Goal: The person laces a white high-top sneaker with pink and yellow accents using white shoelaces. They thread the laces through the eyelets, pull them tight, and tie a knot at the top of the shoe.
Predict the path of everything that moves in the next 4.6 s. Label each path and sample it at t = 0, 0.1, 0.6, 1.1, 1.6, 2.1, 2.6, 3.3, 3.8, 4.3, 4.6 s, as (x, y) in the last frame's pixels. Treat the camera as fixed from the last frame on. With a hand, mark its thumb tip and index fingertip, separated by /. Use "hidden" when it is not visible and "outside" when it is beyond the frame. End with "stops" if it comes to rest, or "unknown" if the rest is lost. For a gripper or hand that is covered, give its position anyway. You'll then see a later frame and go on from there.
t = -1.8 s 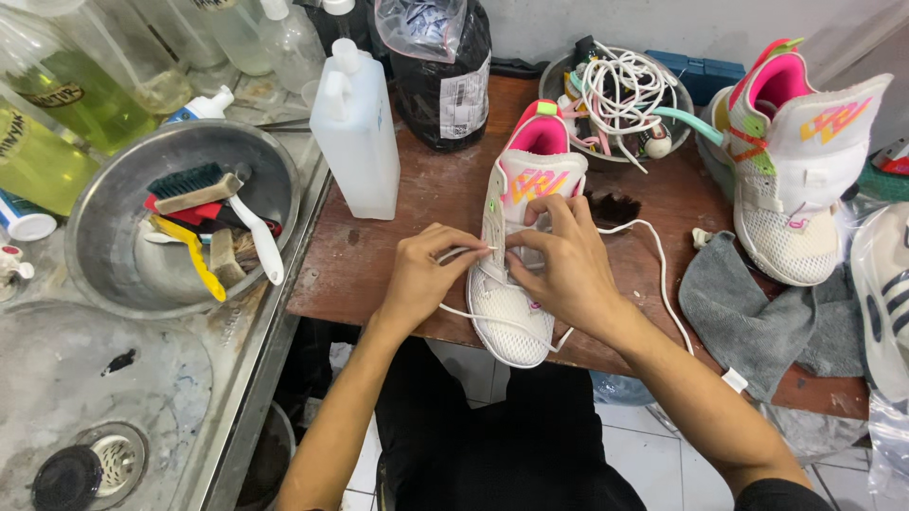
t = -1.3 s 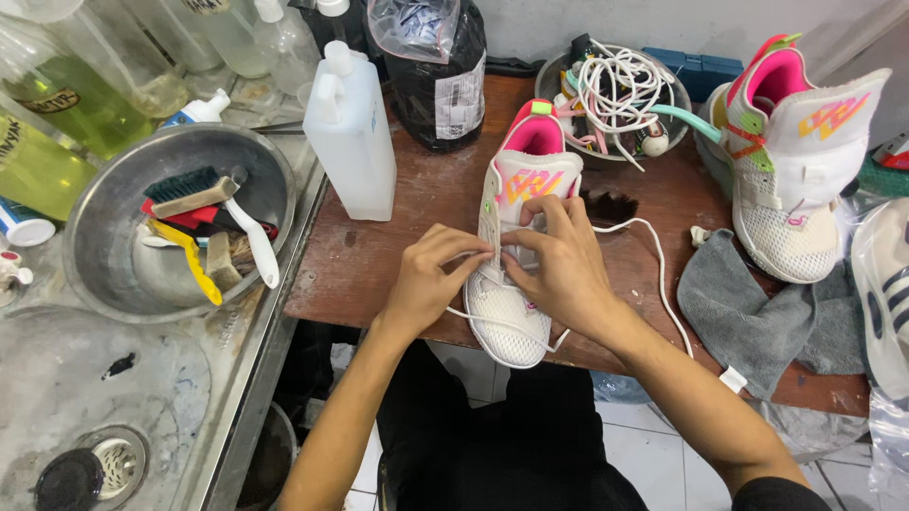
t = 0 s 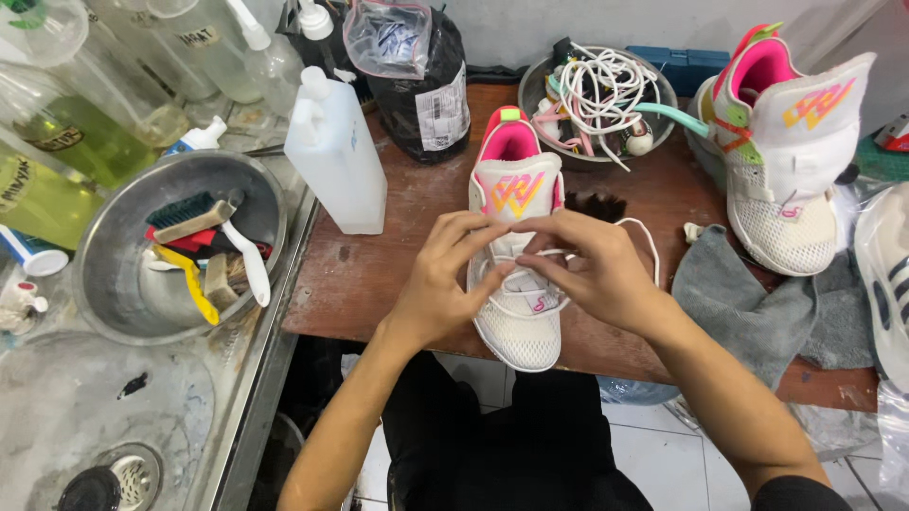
white shoelace: (523, 273) (524, 269) (525, 262) (575, 249) (570, 245) (571, 241) (570, 246) (531, 270) (527, 260) stops
left hand: (510, 265)/(512, 228) (515, 262)/(518, 250) (491, 232)/(499, 234) (529, 297)/(520, 266) (493, 274)/(494, 264) (506, 268)/(509, 248) (507, 273)/(514, 253) (493, 281)/(488, 270) (491, 272)/(491, 264) (507, 288)/(484, 273) (503, 286)/(488, 270)
right hand: (517, 261)/(511, 228) (521, 258)/(523, 231) (537, 251)/(524, 231) (791, 129)/(720, 123) (656, 216)/(685, 226) (825, 129)/(790, 165) (744, 136)/(756, 153) (545, 275)/(542, 256) (547, 251)/(548, 246) (556, 240)/(558, 250) (571, 242)/(584, 253)

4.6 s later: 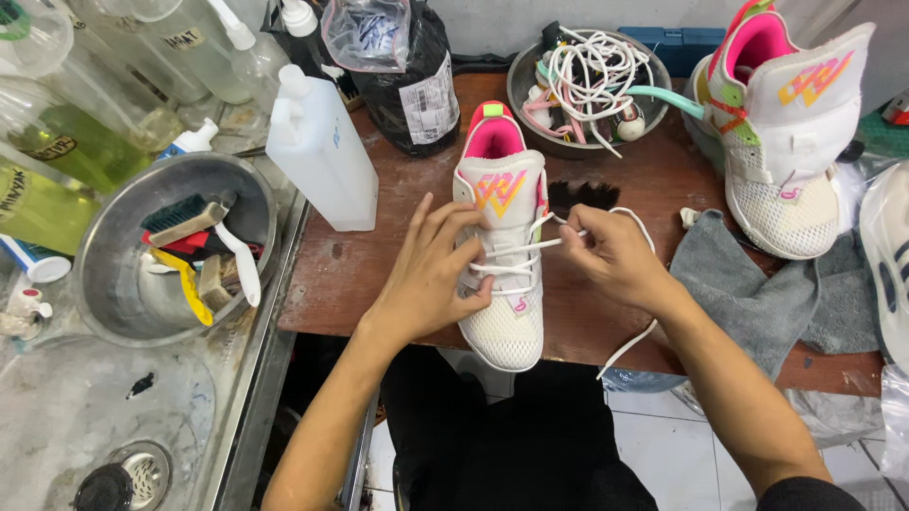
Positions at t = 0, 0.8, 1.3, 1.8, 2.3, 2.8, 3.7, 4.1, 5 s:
white shoelace: (523, 250) (545, 249) (544, 241) (548, 242) (547, 244) (549, 257) (484, 274) (444, 309) (492, 275)
left hand: (490, 280)/(474, 265) (487, 286)/(489, 251) (489, 280)/(478, 260) (490, 281)/(476, 265) (488, 282)/(480, 267) (511, 279)/(515, 267) (500, 262)/(519, 242) (448, 244)/(473, 220) (477, 257)/(475, 250)
right hand: (559, 233)/(573, 244) (623, 228)/(638, 247) (610, 212)/(622, 236) (614, 214)/(627, 238) (621, 214)/(637, 237) (594, 226)/(603, 251) (486, 364)/(480, 362) (468, 356)/(457, 348) (494, 183)/(496, 171)

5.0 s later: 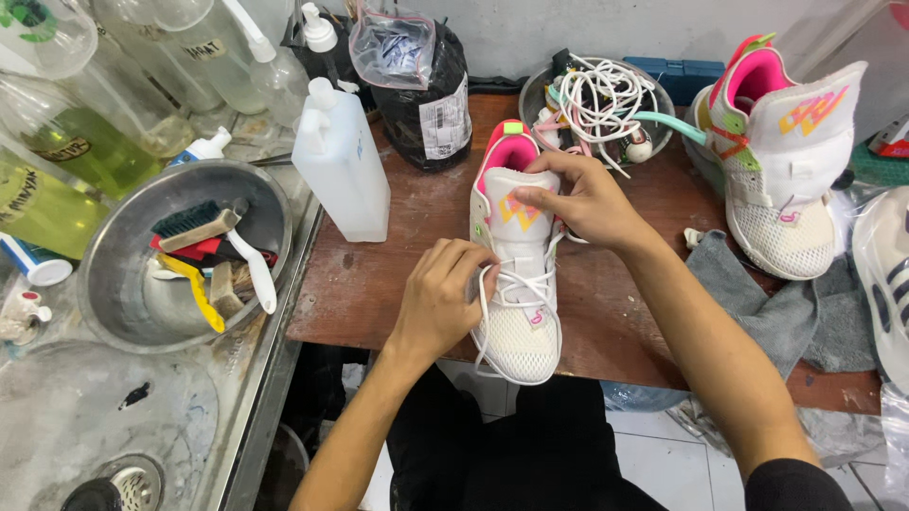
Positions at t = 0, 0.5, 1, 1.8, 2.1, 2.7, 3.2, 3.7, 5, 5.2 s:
white shoelace: (511, 287) (518, 286) (528, 287) (530, 283) (532, 283) (536, 278) (534, 278) (564, 259) (568, 260) (535, 286)
left hand: (497, 269)/(495, 261) (514, 267)/(511, 263) (525, 272)/(518, 268) (526, 278)/(517, 268) (525, 274)/(518, 269) (528, 336)/(512, 297) (553, 374)/(528, 325) (509, 287)/(523, 280) (503, 272)/(509, 257) (512, 279)/(510, 266)
right hand: (514, 197)/(515, 186) (516, 191)/(518, 182) (556, 274)/(558, 257) (535, 275)/(538, 267) (540, 275)/(540, 263) (570, 262)/(574, 234) (591, 238)/(589, 240) (627, 263)/(653, 246) (635, 235)/(637, 221) (555, 272)/(547, 257)

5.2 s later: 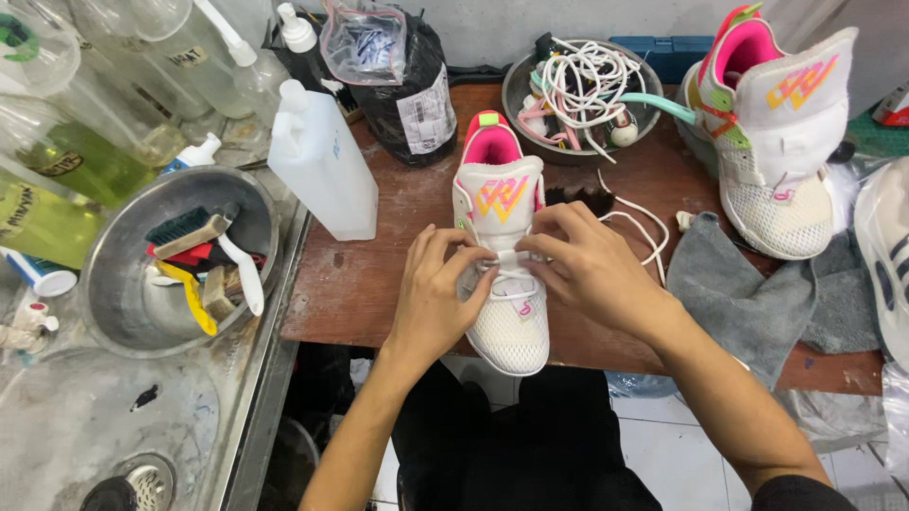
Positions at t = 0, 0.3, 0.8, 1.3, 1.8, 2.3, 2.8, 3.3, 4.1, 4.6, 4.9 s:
white shoelace: (514, 278) (512, 281) (526, 259) (569, 237) (603, 243) (648, 298) (667, 317) (566, 283) (568, 277) (567, 273) (539, 242)
left hand: (492, 271)/(489, 259) (489, 261)/(485, 262) (491, 277)/(486, 267) (540, 274)/(544, 238) (558, 286)/(567, 253) (618, 379)/(616, 353) (620, 386)/(610, 369) (536, 233)/(534, 225) (535, 241)/(536, 230) (533, 237)/(527, 225) (414, 183)/(410, 182)
right hand: (534, 263)/(524, 248) (519, 251)/(522, 256) (558, 249)/(555, 256) (635, 213)/(636, 209) (710, 173)/(724, 179) (674, 163)/(686, 165) (638, 182)/(630, 188) (564, 237)/(574, 227) (555, 241)/(563, 233) (546, 237)/(541, 212) (553, 244)/(559, 235)

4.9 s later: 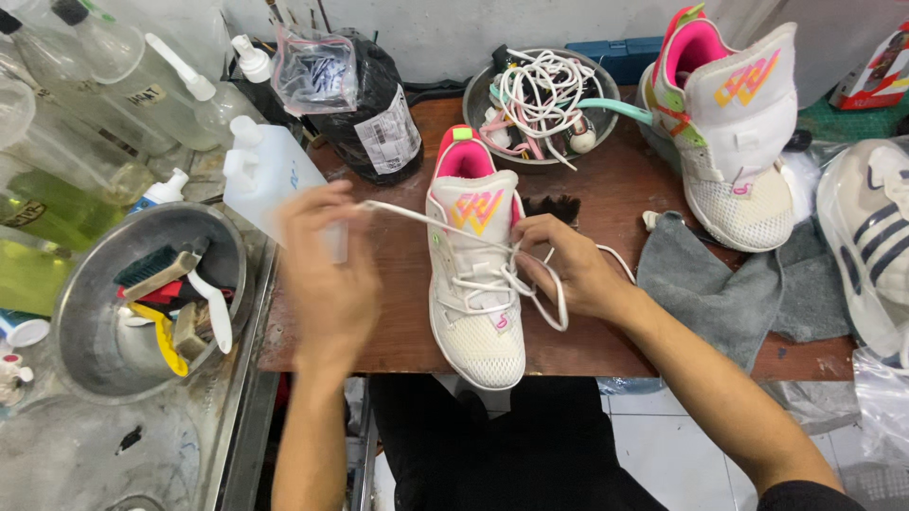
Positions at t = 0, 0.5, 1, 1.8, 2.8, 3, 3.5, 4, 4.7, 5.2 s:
white high-top sneaker with pink and yellow accents: (476, 261) (464, 263) (465, 262) (461, 261) (453, 264) (460, 264) stops
white shoelace: (497, 258) (499, 275) (500, 276) (488, 266) (476, 275) (492, 270) (494, 293) (495, 293) (535, 267) (516, 275)
left hand: (363, 213)/(359, 212) (455, 269)/(455, 237) (458, 278)/(457, 260) (448, 250)/(439, 256) (431, 233)/(426, 193) (438, 246)/(428, 202) (439, 218)/(427, 173) (440, 215)/(438, 178) (429, 231)/(420, 199) (454, 236)/(462, 205)
right hand: (515, 257)/(520, 248) (523, 283)/(522, 256) (535, 279)/(535, 277) (513, 236)/(509, 239) (480, 236)/(480, 233) (533, 193)/(532, 191) (503, 241)/(491, 220) (484, 222)/(481, 216) (643, 155)/(644, 152) (634, 231)/(580, 208)

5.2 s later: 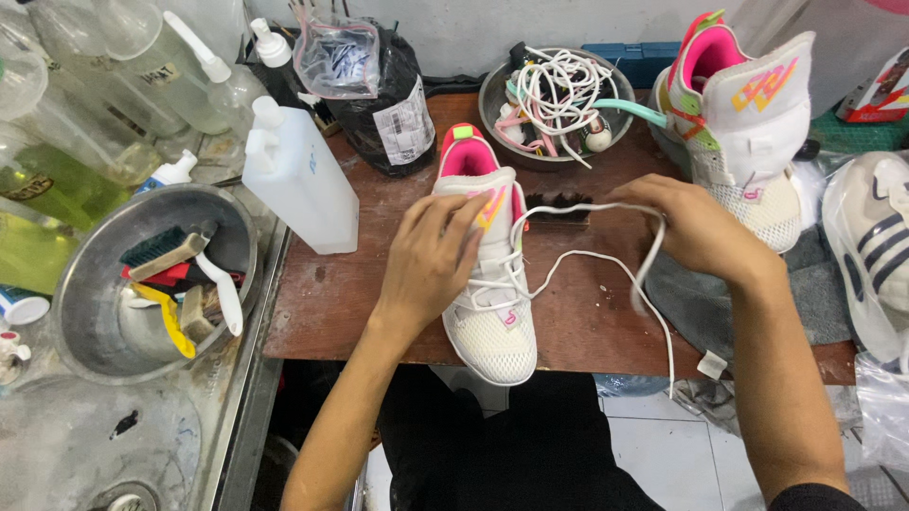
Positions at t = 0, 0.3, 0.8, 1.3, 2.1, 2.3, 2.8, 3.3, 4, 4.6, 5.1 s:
white shoelace: (531, 270) (531, 270) (491, 273) (502, 264) (525, 264) (522, 276) (506, 283) (503, 292) (499, 294) (494, 278) (438, 276)
left hand: (476, 226)/(487, 195) (500, 268)/(504, 237) (475, 263)/(472, 256) (440, 241)/(443, 228) (475, 256)/(478, 242) (486, 266)/(497, 256) (470, 265)/(476, 255) (478, 276)/(471, 269) (474, 279)/(474, 275) (459, 294)/(443, 255) (256, 254)/(287, 275)
right hand: (651, 230)/(599, 205) (601, 233)/(590, 216) (505, 292)/(503, 280) (574, 230)/(592, 246) (594, 226)/(614, 224) (541, 263)/(537, 216) (523, 259)/(511, 250) (510, 271)/(508, 273) (499, 270)/(492, 256) (531, 283)/(528, 264) (508, 262)/(498, 251)

